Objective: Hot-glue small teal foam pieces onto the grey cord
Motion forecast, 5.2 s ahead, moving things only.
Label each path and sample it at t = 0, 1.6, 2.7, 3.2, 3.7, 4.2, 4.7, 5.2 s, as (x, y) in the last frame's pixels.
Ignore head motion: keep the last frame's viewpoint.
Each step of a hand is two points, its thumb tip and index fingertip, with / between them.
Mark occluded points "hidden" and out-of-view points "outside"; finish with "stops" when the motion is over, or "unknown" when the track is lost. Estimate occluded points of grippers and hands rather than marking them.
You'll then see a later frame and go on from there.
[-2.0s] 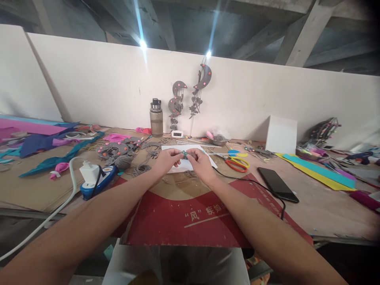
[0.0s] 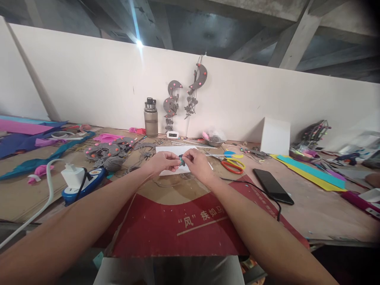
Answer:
grey cord with teal and grey foam star: (181, 160) (162, 147) (159, 144) (165, 151) (165, 152) (165, 149) (170, 151) (167, 149)
blue hot glue gun: (184, 156) (184, 156) (191, 159) (197, 150) (199, 147) (201, 144) (198, 150) (193, 144)
left hand: (182, 162)/(179, 163) (161, 147)/(158, 148) (158, 143)/(155, 145) (165, 150)/(161, 153) (165, 151)/(161, 155) (166, 149)/(161, 154) (170, 150)/(166, 155) (167, 149)/(164, 152)
right hand: (185, 158)/(184, 160) (202, 144)/(199, 147) (196, 162)/(200, 163) (203, 158)/(204, 151) (197, 156)/(198, 152) (199, 153)/(200, 152) (195, 158)/(197, 157) (191, 155)/(192, 152)

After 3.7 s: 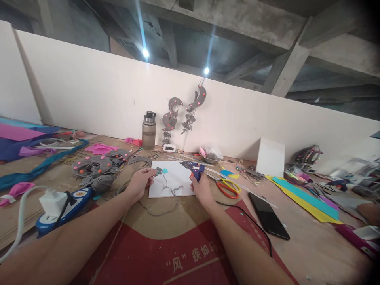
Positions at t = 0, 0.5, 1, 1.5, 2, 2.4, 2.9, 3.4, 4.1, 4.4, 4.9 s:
grey cord with teal and grey foam star: (159, 171) (159, 169) (165, 170) (162, 168) (162, 170) (163, 170) (163, 170) (163, 170) (162, 171) (163, 170) (168, 172)
blue hot glue gun: (195, 168) (198, 165) (194, 171) (189, 168) (181, 176) (181, 177) (181, 178) (180, 178) (177, 181) (190, 172) (190, 176)
left hand: (159, 170)/(155, 174) (161, 169)/(155, 173) (165, 170)/(160, 174) (161, 169)/(158, 171) (162, 169)/(159, 172) (163, 170)/(160, 173) (163, 170)/(159, 174) (163, 171)/(160, 174) (162, 170)/(159, 173) (163, 169)/(158, 173) (168, 172)/(164, 176)
right hand: (193, 176)/(194, 172) (195, 174)/(196, 172) (190, 179)/(192, 176) (186, 179)/(188, 174) (181, 186)/(182, 175) (181, 188)/(181, 178) (182, 188)/(182, 178) (182, 188)/(182, 179) (182, 189)/(180, 181) (189, 181)/(191, 178) (193, 180)/(197, 180)

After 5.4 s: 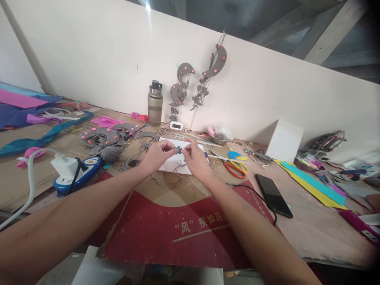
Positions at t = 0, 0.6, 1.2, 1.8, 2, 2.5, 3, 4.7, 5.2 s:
left hand: (179, 151)/(175, 152) (178, 149)/(174, 151) (179, 150)/(173, 151) (182, 153)/(179, 149) (183, 154)/(181, 151) (186, 157)/(182, 157) (185, 157)/(183, 157) (182, 155)/(179, 154) (186, 158)/(181, 156)
right hand: (183, 152)/(183, 140) (187, 153)/(187, 157) (186, 154)/(185, 155) (186, 151)/(183, 158) (185, 151)/(183, 159) (186, 151)/(185, 160) (184, 151)/(185, 161) unknown

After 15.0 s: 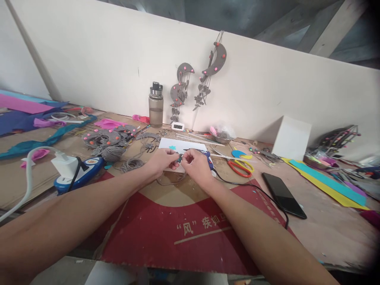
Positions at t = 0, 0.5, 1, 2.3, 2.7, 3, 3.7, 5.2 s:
grey cord with teal and grey foam star: (180, 158) (180, 158) (181, 159) (176, 151) (179, 155) (180, 157) (175, 154) (176, 156)
left hand: (180, 158)/(178, 159) (181, 157)/(179, 159) (182, 159)/(180, 160) (177, 148)/(174, 153) (180, 152)/(177, 156) (181, 156)/(178, 159) (180, 151)/(175, 155) (178, 152)/(176, 155)
right hand: (186, 160)/(185, 161) (185, 159)/(183, 159) (185, 160)/(185, 161) (195, 156)/(187, 157) (181, 159)/(183, 156) (184, 157)/(184, 160) (204, 148)/(199, 154) (245, 174)/(242, 163)

